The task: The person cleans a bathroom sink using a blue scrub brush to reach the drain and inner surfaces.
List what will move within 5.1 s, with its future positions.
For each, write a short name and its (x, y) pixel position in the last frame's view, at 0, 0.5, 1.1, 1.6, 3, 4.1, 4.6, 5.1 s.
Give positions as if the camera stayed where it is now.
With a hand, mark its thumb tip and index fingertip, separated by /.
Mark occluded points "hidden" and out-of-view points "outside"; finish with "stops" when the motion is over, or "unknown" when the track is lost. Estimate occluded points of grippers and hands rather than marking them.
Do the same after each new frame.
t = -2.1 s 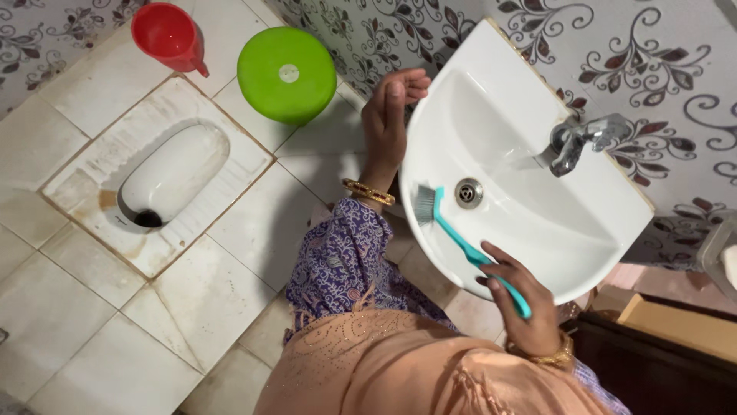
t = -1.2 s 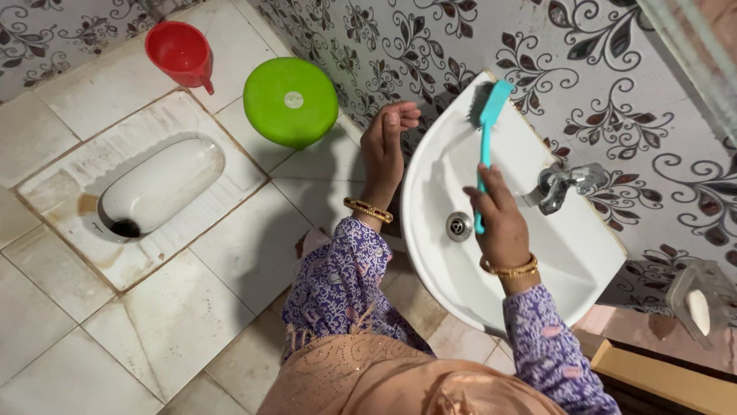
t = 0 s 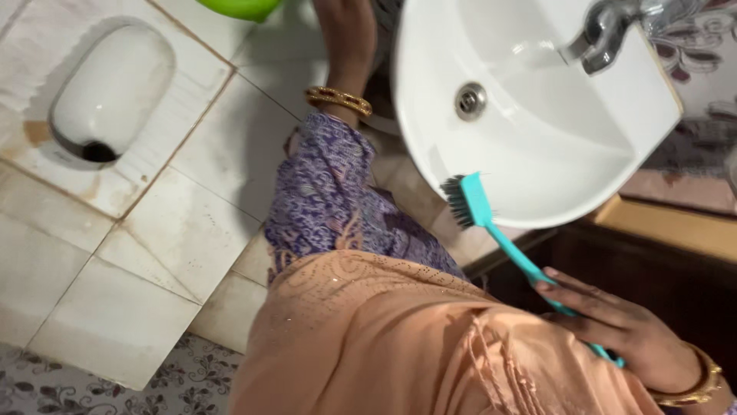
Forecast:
turquoise scrub brush: (531, 270) (648, 230) (639, 154) (621, 187) (540, 117) (525, 8) (542, 136) (483, 94)
right hand: (572, 344)/(550, 317) (661, 306)/(629, 273) (614, 208)/(611, 191) (598, 224)/(601, 207) (574, 188)/(554, 170) (562, 76)/(538, 65) (560, 182)/(543, 172) (527, 127)/(511, 117)

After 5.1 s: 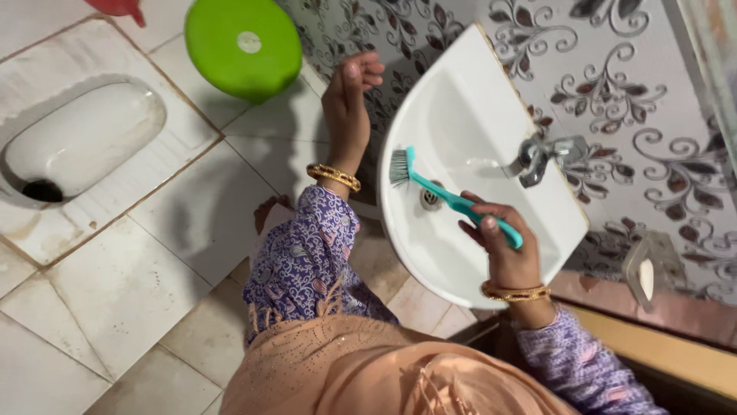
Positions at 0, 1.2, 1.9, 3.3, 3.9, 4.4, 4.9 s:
turquoise scrub brush: (456, 203) (405, 275) (446, 263) (461, 271) (448, 278) (454, 275) (451, 270)
left hand: (352, 74)/(374, 64) (321, 182)/(315, 162) (433, 139)/(437, 128) (376, 78)/(383, 69) stops
right hand: (487, 230)/(476, 222) (404, 314)/(395, 299) (439, 293)/(431, 278) (434, 300)/(429, 288) (423, 304)/(419, 288) (426, 299)/(424, 284) (416, 302)/(424, 282)

